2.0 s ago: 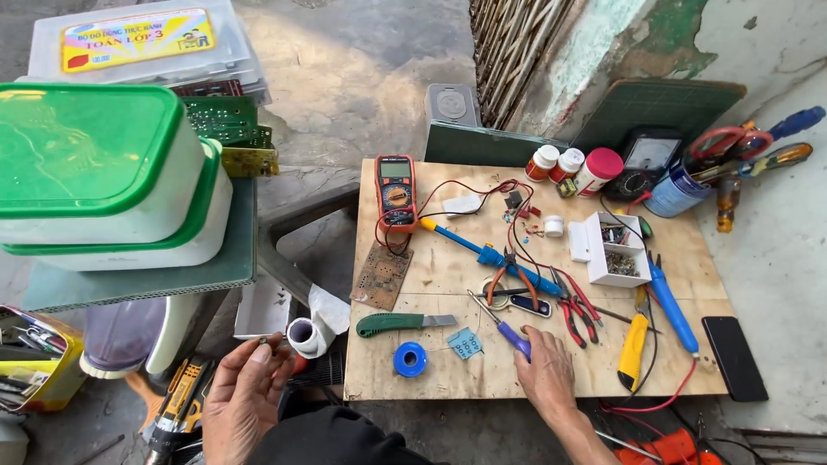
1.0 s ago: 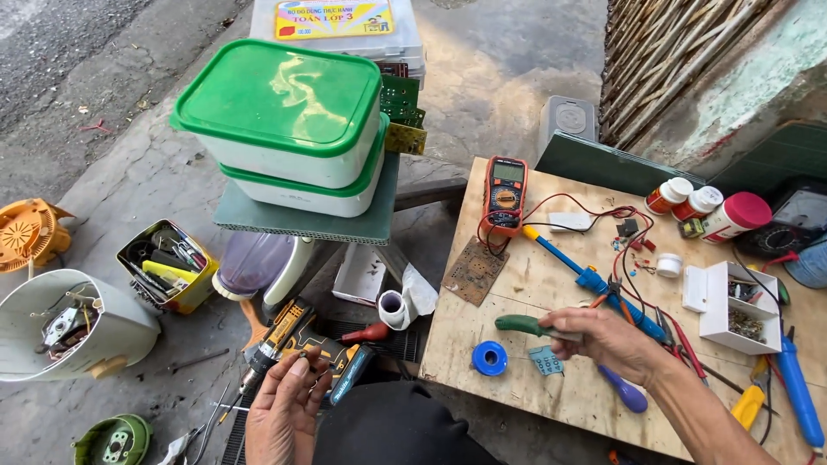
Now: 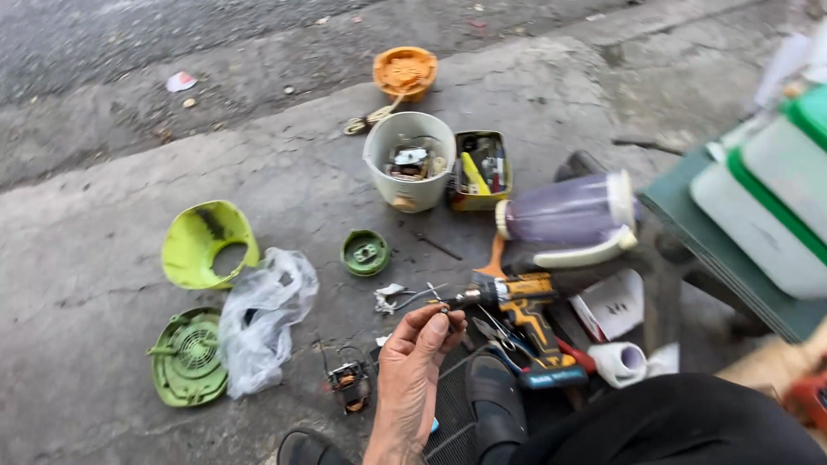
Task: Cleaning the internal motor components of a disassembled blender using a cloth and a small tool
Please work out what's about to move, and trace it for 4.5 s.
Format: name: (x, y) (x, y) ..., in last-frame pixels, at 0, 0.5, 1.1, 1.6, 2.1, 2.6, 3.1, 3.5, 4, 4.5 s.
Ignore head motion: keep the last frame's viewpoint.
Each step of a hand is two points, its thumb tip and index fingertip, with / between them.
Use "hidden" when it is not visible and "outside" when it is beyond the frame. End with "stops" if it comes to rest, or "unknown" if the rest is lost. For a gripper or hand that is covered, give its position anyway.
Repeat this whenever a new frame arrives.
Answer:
green utility knife: (605, 403) (426, 325) (443, 361) (436, 389) (427, 400) (417, 378) stops
small carbon brush with spring: (442, 307) (355, 309) (373, 325) (377, 348) (391, 357) stops
left hand: (438, 322)/(445, 308) (350, 323)/(357, 314) (360, 340)/(368, 329) (371, 362)/(381, 348) (385, 369)/(393, 354) (386, 373)/(392, 359) (381, 374)/(390, 364) (383, 373)/(392, 360) stops
right hand: (791, 414)/(773, 387) (440, 324)/(432, 334) (451, 368)/(434, 331) (437, 364)/(421, 367) (424, 370)/(416, 390) (418, 372)/(404, 378) (416, 388)/(399, 368) (418, 384)/(401, 366) (416, 388)/(398, 366) (416, 382)/(400, 359)

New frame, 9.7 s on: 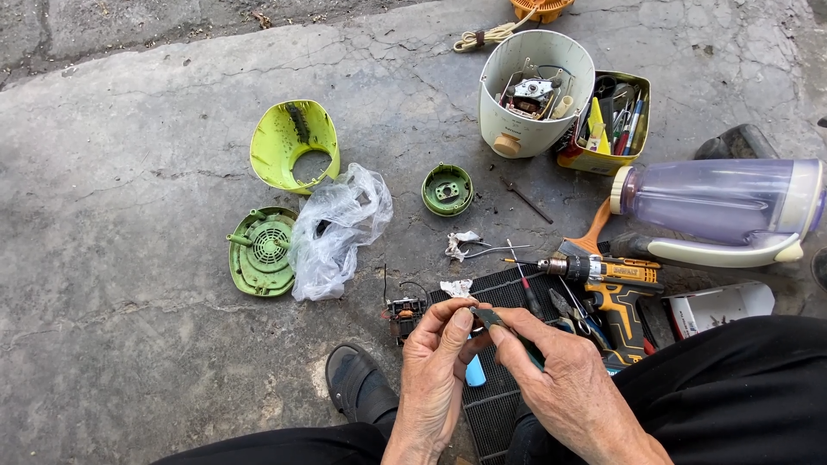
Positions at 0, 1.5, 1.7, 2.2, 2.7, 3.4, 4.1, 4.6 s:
green utility knife: (530, 350) (521, 362) stops

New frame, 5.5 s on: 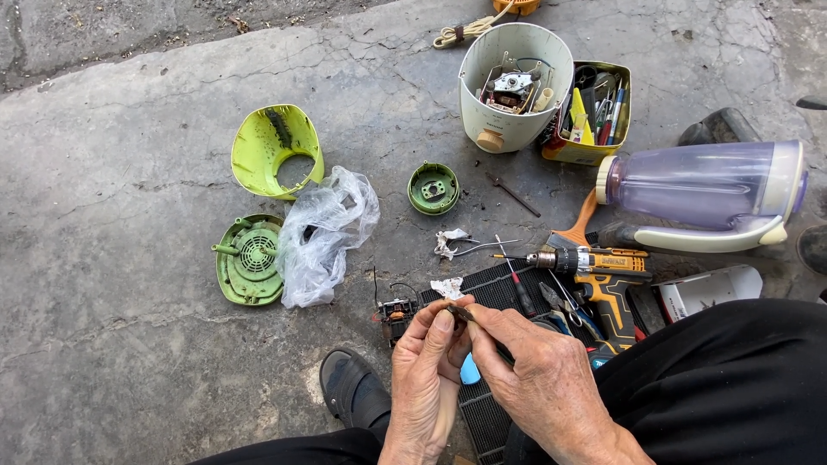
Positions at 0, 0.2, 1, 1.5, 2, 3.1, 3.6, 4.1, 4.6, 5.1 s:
green utility knife: (503, 353) (503, 355) (524, 359) (523, 366) (520, 372) (511, 375) (513, 369) (517, 360) (516, 360) (519, 354)
small carbon brush with spring: (451, 309) (452, 310) (481, 322) (479, 315) (481, 324) (476, 324) (476, 318) (471, 322) (473, 321) (481, 317)
left hand: (443, 321)/(451, 304) (443, 321)/(452, 307) (479, 341)/(459, 291) (487, 348)/(448, 281) (483, 345)/(450, 289) (481, 341)/(442, 285) (470, 334)/(434, 281) (454, 324)/(435, 286) (458, 321)/(440, 295) (411, 309)/(431, 317)
right hand: (479, 341)/(470, 315) (482, 343)/(471, 320) (492, 314)/(480, 312) (499, 315)/(487, 307) (494, 320)/(480, 311) (492, 324)/(475, 312) (490, 321)/(479, 312) (487, 324)/(483, 313) (488, 323)/(484, 316) (494, 316)/(491, 305)

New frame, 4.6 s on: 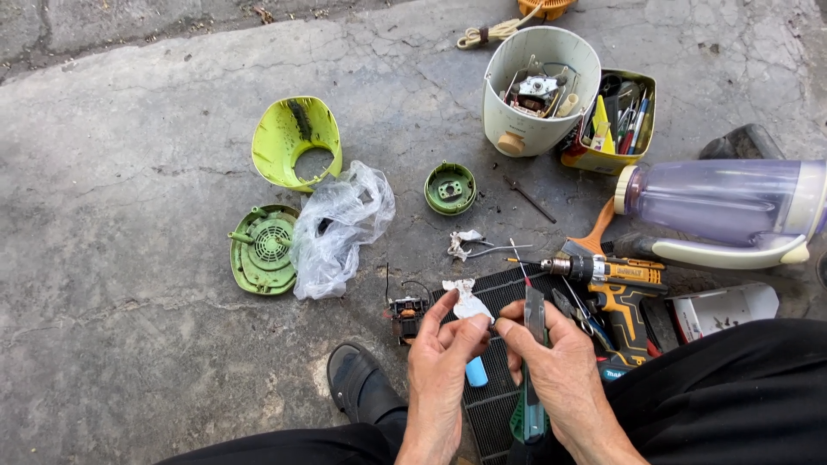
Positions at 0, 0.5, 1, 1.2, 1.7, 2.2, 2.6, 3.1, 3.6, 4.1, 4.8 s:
green utility knife: (532, 367) (534, 361) (559, 349) (567, 354) (578, 344) (556, 338) (543, 340) (544, 338) (542, 352) (548, 352) (491, 313)
small carbon brush with spring: (490, 324) (498, 321) (533, 301) hidden hidden hidden hidden (504, 303) hidden hidden (457, 287)
white cloth: (472, 307) (472, 307) (472, 307) (472, 295) (488, 280) (528, 293) (490, 308) (492, 310) (499, 315) (502, 316) (496, 273)
left hand: (476, 323)/(456, 297) (427, 309)/(446, 318) (486, 322)/(481, 313) (476, 324)/(462, 312) (475, 291)/(471, 289) (497, 300)/(518, 303) (493, 307)/(502, 303) (455, 305)/(495, 295) (486, 312)/(497, 314) (496, 316)/(503, 313) (433, 320)/(428, 315)
right hand: (506, 327)/(501, 321) (511, 321)/(508, 310) (552, 302)/(548, 288) (559, 307)/(556, 293) (572, 299)/(568, 283) (527, 306)/(525, 296) (512, 318)/(511, 304) (515, 314)/(511, 308) (515, 318)/(508, 316) (515, 320)/(511, 315) (466, 291)/(464, 285)

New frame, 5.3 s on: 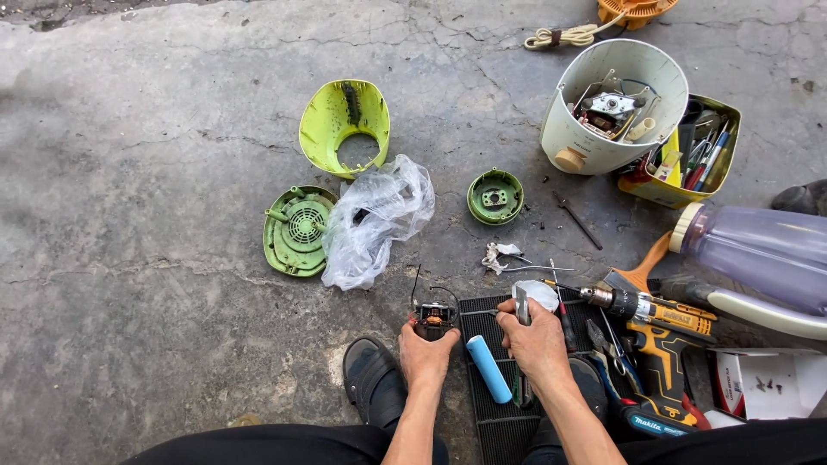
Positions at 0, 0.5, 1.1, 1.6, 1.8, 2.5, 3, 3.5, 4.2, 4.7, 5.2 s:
green utility knife: (522, 344) (542, 348) (605, 407) (595, 380) (603, 387) (600, 390) (598, 409) (575, 375) (586, 396) hidden hidden
small electric motor with wires: (433, 322) (455, 322) (503, 352) (521, 369) (521, 369) (516, 369) (494, 349) (534, 336) (528, 341) (498, 347) (498, 345)
left hand: (455, 332)/(418, 327) (469, 336)/(451, 308) (509, 372)/(483, 304) (516, 367)/(514, 325) (513, 363)/(515, 323) (497, 356)/(523, 346) (524, 368)/(456, 301) (548, 396)/(475, 313) (511, 349)/(522, 334) (490, 350)/(485, 306) (497, 345)/(483, 308)
right hand: (502, 319)/(498, 315) (515, 319)/(515, 321) (570, 353)/(558, 354) (553, 354)/(547, 345) (565, 345)/(555, 341) (566, 351)/(552, 342) (568, 349)/(555, 342) (529, 358)/(532, 340) (536, 360)/(561, 308) unknown

